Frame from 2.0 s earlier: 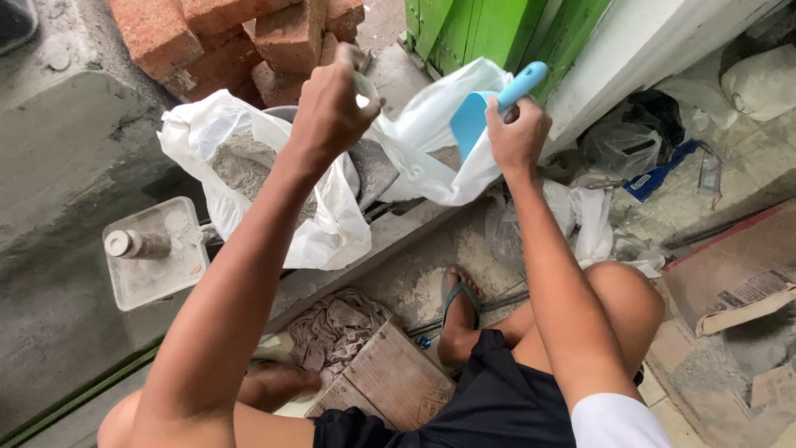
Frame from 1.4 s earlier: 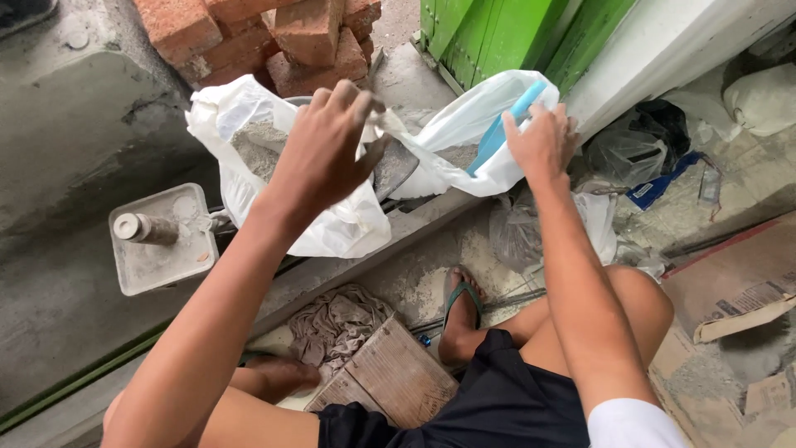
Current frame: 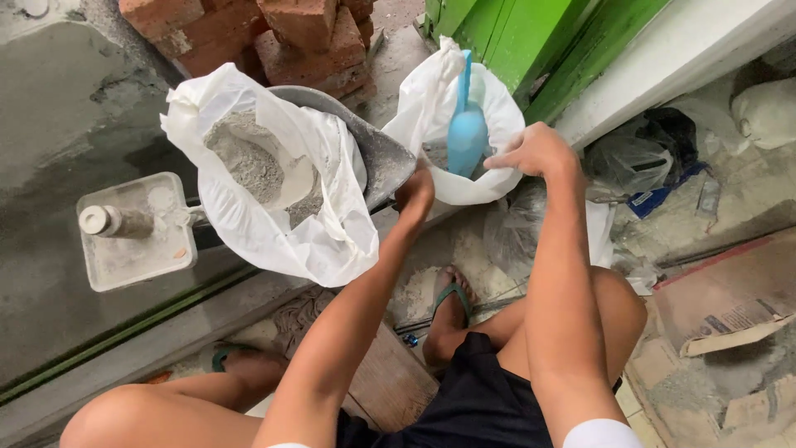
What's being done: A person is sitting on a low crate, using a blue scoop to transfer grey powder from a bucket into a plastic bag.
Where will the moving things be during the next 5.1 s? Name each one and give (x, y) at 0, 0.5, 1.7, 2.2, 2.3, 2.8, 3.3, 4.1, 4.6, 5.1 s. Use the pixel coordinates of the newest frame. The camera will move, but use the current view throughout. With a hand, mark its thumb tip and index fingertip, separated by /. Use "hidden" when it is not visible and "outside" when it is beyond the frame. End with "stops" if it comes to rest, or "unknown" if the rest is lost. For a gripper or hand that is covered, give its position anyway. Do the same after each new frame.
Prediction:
blue plastic scoop: (466, 124) (466, 124) (466, 124) (423, 163) (419, 166) (424, 173) (437, 173) (436, 189) (440, 182) (222, 137)
small white plastic bag: (454, 134) (449, 161) (451, 183) (472, 177) (469, 177) (472, 182) (455, 173) (436, 191) stops
left hand: (420, 155)/(408, 179) (426, 233)/(418, 226) (370, 261)/(358, 248) (315, 289)/(302, 275) (312, 295)/(299, 281) (358, 223)/(349, 207) (390, 213)/(384, 198) (391, 221)/(365, 198) (368, 322)/(360, 296) (234, 209)/(176, 187)
right hand: (482, 165)/(505, 158) (470, 168)/(472, 115) (482, 153)/(494, 139) (388, 178)/(390, 171) (385, 178)/(386, 171) (407, 164)/(408, 155) (465, 162)/(473, 143) (442, 182)/(441, 168) (495, 116)/(506, 102) (442, 112)/(458, 54)

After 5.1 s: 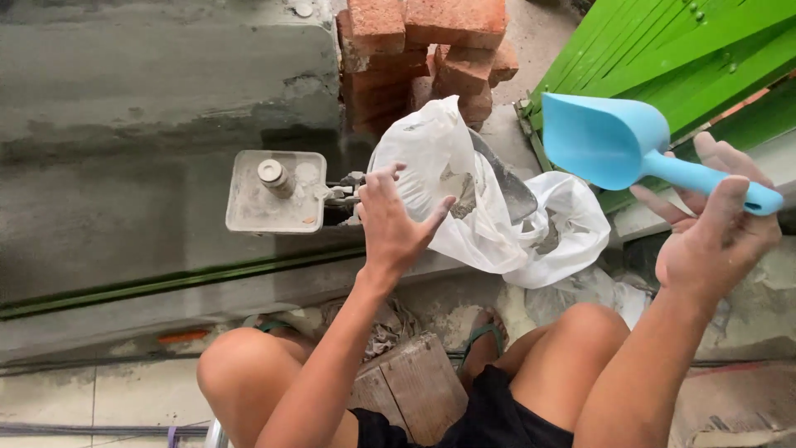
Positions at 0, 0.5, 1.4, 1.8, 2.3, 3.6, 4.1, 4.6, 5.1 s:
blue plastic scoop: (637, 152) (530, 153) (508, 189) (498, 190) (539, 179) (574, 229) (612, 211) (712, 212) (740, 217)
left hand: (453, 199)/(403, 170) (439, 179)/(436, 174) (427, 211)/(413, 187) (405, 180)/(406, 183) (402, 167)/(399, 155) (545, 256)/(516, 263) (491, 244)/(516, 258) (574, 294)/(566, 283) (536, 232)/(525, 224)
right hand: (735, 177)/(718, 148) (598, 131)/(580, 123) (498, 174)/(499, 152) (506, 175)/(505, 160) (561, 175)/(545, 167) (571, 228)/(587, 210) (604, 207)/(620, 184) (742, 209)/(754, 188) (785, 222)/(793, 200)

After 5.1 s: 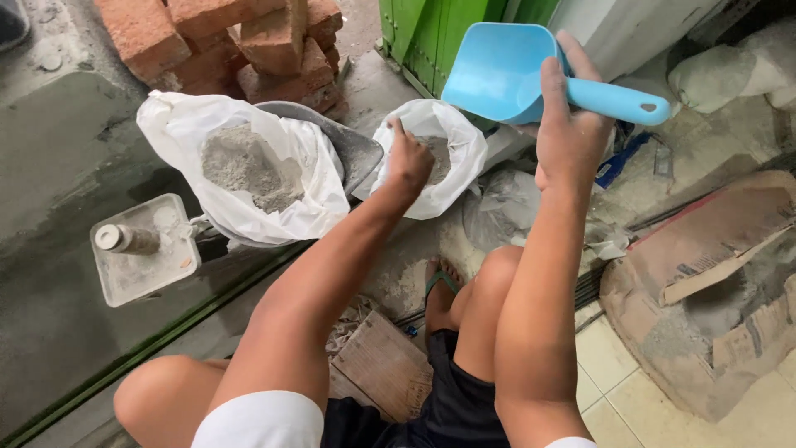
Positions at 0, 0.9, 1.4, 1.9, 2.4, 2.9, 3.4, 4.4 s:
blue plastic scoop: (535, 80) (408, 67) (250, 153) (248, 140) (259, 152) (282, 156) (313, 140) (511, 100)
small white plastic bag: (435, 157) (411, 125) stops
white plastic bag of grey powder: (249, 168) (249, 168) (249, 168) (259, 182) (249, 184) (249, 187) (250, 177) (250, 177)
left hand: (419, 173)/(406, 170) (202, 127)/(156, 110) (257, 199)/(206, 198) (205, 204)/(222, 214) (189, 194)/(203, 181) (185, 187)/(206, 178) (159, 194)/(156, 191) (386, 148)/(358, 102)
right hand: (557, 68)/(567, 39) (450, 62)/(443, 20) (253, 187)/(225, 160) (243, 163)/(220, 133) (244, 158)/(237, 135) (268, 141)/(279, 128) (317, 126)/(322, 120) (548, 91)/(540, 96)

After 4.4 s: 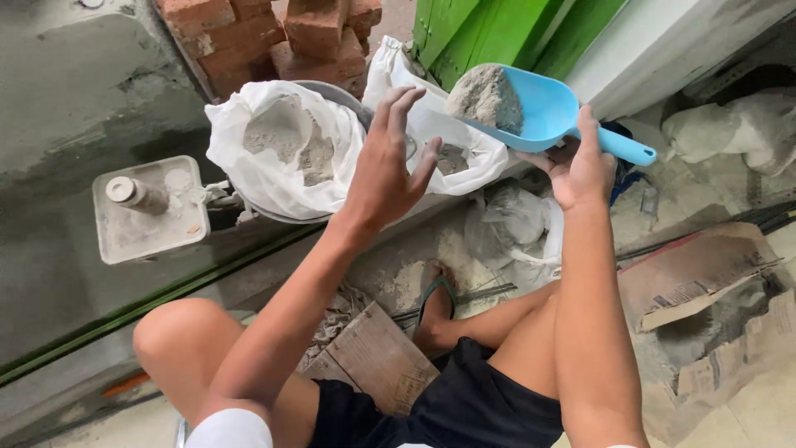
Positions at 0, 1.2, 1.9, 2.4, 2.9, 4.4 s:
blue plastic scoop: (547, 115) (523, 79) (437, 136) (440, 139) (430, 130) (438, 134)
small white plastic bag: (442, 137) (442, 137) (426, 126) (409, 135) (404, 150) (467, 137)
left hand: (438, 137)/(421, 88) (350, 197)/(349, 172) (423, 76)/(392, 34) (445, 122)/(427, 89) (434, 96)/(402, 67) (417, 68)/(405, 64)
right hand: (587, 112)/(572, 116) (537, 80)/(557, 42) (431, 133)/(433, 119) (436, 134)/(446, 135) (429, 140)/(429, 135) (432, 128)/(442, 129)

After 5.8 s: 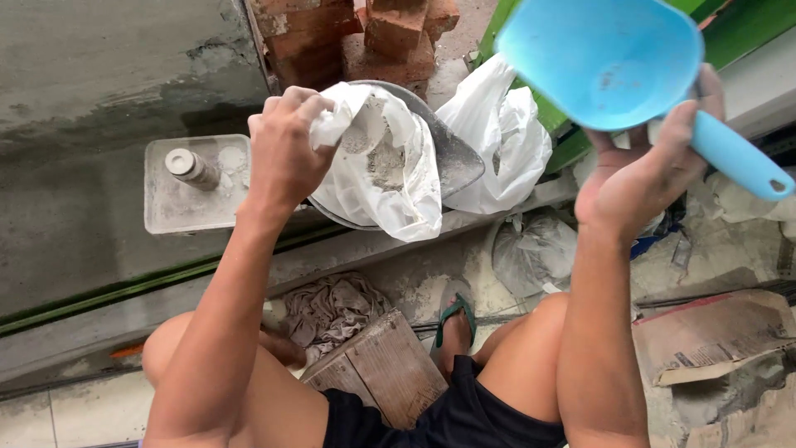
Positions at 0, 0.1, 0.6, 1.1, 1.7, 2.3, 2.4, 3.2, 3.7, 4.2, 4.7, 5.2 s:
blue plastic scoop: (628, 77) (566, 79) (394, 135) (376, 112) (391, 135) (420, 139) (419, 136) (558, 122) (597, 146) (536, 142) (536, 144) (545, 137)
small white plastic bag: (498, 143) (498, 143) (498, 143) (498, 143) (498, 143) (498, 143) (498, 143) (498, 143) (498, 143) (588, 154) (572, 154) (494, 163)
white plastic bag of grey powder: (379, 159) (373, 158) (355, 160) (348, 154) (354, 159) (373, 154) stops
left hand: (340, 134)/(331, 107) (337, 95)/(319, 121) (313, 90)/(319, 72) (313, 112)/(302, 64) (342, 117)/(331, 56) (333, 100)/(317, 41) (343, 109)/(331, 51) (503, 207)/(495, 182) (552, 71)/(515, 22) (543, 59)/(537, 78) (518, 62)/(502, 85) (485, 92)/(465, 72)
right hand: (684, 115)/(704, 79) (619, 109)/(622, 70) (396, 162)/(386, 133) (380, 137)/(368, 117) (384, 132)/(388, 114) (436, 133)/(429, 121) (453, 134)/(445, 121) (622, 137)/(597, 120) (634, 156)/(626, 145) (542, 141)/(539, 131) (523, 159)/(517, 151) (532, 144)/(538, 122)

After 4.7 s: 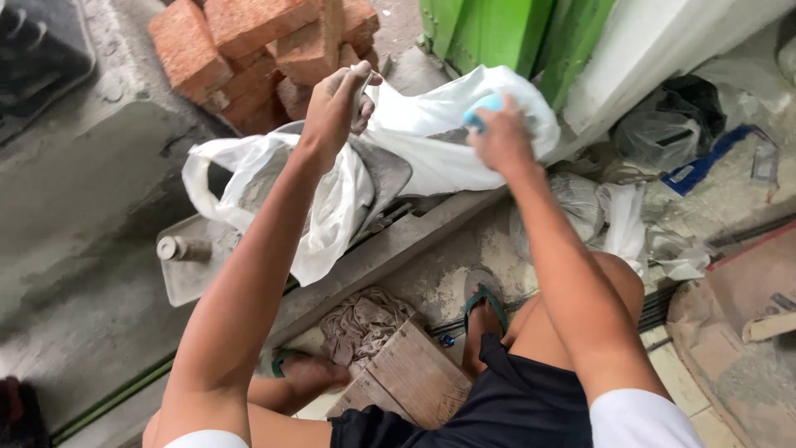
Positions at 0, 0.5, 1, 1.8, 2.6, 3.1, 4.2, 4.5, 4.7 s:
blue plastic scoop: (485, 112) (468, 109) (469, 90) (258, 217) (275, 179) (302, 191) (373, 108) (495, 84) (524, 100)
small white plastic bag: (454, 134) (436, 150) (454, 135) stops
white plastic bag of grey powder: (284, 199) (284, 199) (284, 199) (267, 236) (244, 219) (236, 215) (240, 206) stops
left hand: (365, 64)/(379, 85) (381, 92)/(362, 78) (221, 167)/(159, 131) (212, 163)/(219, 176) (189, 175)/(189, 156) (182, 202)/(186, 165) (201, 152)/(169, 116) (370, 59)/(342, 53) (426, 82)/(363, 42)
right hand: (476, 132)/(468, 126) (456, 122)/(456, 96) (473, 80)/(483, 53) (259, 221)/(251, 189) (283, 193)/(274, 179) (300, 192)/(306, 184) (423, 97)/(425, 96) (556, 89)/(553, 87) (570, 103)/(570, 102)

